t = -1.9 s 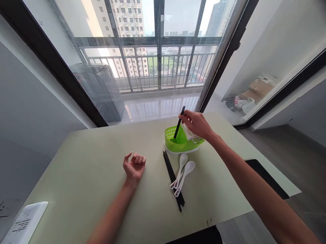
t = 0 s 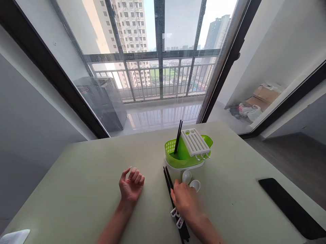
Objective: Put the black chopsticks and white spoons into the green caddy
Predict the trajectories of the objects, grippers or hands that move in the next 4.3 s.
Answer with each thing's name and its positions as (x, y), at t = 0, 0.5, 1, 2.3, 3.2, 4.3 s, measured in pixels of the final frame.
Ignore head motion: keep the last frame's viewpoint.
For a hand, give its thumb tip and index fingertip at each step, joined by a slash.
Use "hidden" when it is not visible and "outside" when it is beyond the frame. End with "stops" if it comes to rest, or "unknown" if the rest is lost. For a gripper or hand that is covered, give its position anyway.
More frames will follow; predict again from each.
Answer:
pair of black chopsticks: (173, 193) (161, 180) (163, 174) (178, 158) (178, 142) (179, 142)
pair of black chopsticks: (173, 203) (173, 203) (173, 203) (173, 203) (173, 203) (160, 188)
left hand: (131, 168)/(129, 179) (133, 168)/(130, 179) (161, 183)/(161, 173) (158, 180)/(157, 167) (146, 170)/(150, 170) (142, 169)/(146, 172)
right hand: (175, 190)/(175, 189) (161, 180)/(161, 182) (165, 176)/(162, 177) (185, 146)/(184, 149) (180, 128)/(180, 123) (158, 191)/(160, 195)

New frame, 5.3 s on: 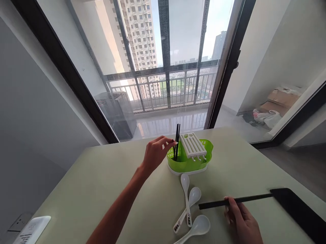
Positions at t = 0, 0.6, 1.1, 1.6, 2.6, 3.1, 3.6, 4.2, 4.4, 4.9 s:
pair of black chopsticks: (236, 200) (221, 200) (219, 183) (175, 136) (176, 143) stops
small white spoon: (186, 195) (186, 195) (186, 195) (186, 195) (186, 195) (186, 195) (187, 202) (180, 197) (173, 196) (171, 185)
left hand: (176, 144)/(175, 145) (178, 136)/(177, 135) (177, 174)/(178, 176) (147, 175)/(151, 179) (151, 179)/(154, 183) (153, 179)/(156, 184) stops
right hand: (228, 199)/(222, 199) (215, 201)/(216, 212) (208, 187)/(203, 186) (172, 139)/(175, 145) (173, 133)/(175, 131) (176, 199)/(172, 195) (195, 187)/(186, 190) (186, 187)/(181, 189) (182, 188)/(181, 191) (170, 178)/(167, 190)

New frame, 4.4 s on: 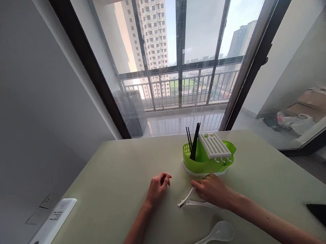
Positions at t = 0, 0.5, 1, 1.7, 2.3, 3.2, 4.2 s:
small white spoon: (191, 193) (194, 181) (197, 163) (204, 158) stops
medium white spoon: (200, 204) (200, 204) (200, 204) (200, 204) (200, 204) (200, 204) (204, 195)
left hand: (170, 175)/(172, 180) (170, 175)/(173, 180) (170, 175)/(172, 180) (170, 175)/(173, 180) (170, 176)/(172, 180) (171, 176)/(173, 181) (198, 198)/(195, 200)
right hand: (199, 186)/(198, 189) (193, 174)/(189, 186) (197, 159)/(191, 155) (201, 165)/(199, 164) (188, 146)/(186, 142) (206, 162)/(197, 165) (248, 206)/(243, 196)

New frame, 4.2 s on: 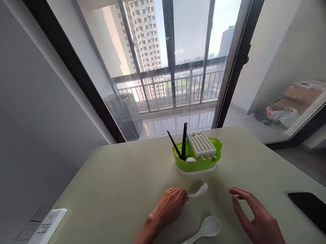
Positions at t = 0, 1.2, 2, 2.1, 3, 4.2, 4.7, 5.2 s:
medium white spoon: (194, 195) (204, 226) (173, 147) (175, 149) (179, 156) (212, 133) stops
large white spoon: (202, 232) (202, 232) (202, 232) (202, 232) (202, 232) (170, 171) (166, 137) (173, 144)
left hand: (188, 199)/(186, 200) (179, 204)/(180, 214) (175, 141)/(167, 140) (180, 142)/(171, 140) (181, 151)/(183, 152) (171, 170)/(165, 164) (168, 138)/(159, 132) (176, 147)/(171, 141)
right hand: (233, 202)/(229, 193) (211, 216)/(213, 238) (234, 198)/(233, 204) stops

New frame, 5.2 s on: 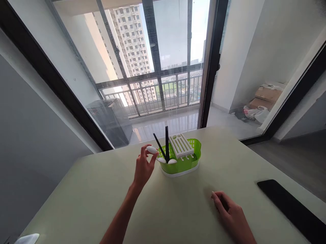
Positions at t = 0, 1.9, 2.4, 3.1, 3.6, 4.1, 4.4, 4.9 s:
green utensil caddy: (179, 157) (203, 136) stops
large white spoon: (154, 151) (187, 131) stops
left hand: (158, 153)/(153, 147) (197, 150)/(186, 139) (187, 161)/(180, 144) (140, 174)/(139, 165) (137, 180)/(138, 170) stops

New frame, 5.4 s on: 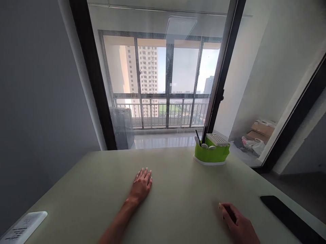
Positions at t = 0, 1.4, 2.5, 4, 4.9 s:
left hand: (151, 180)/(151, 172) (151, 180)/(152, 172) (151, 181)/(151, 173) (146, 172)/(150, 169) (177, 178)/(165, 149)
right hand: (221, 208)/(220, 212) (219, 211)/(218, 214) (207, 166)/(205, 160) outside (203, 189)/(204, 197)

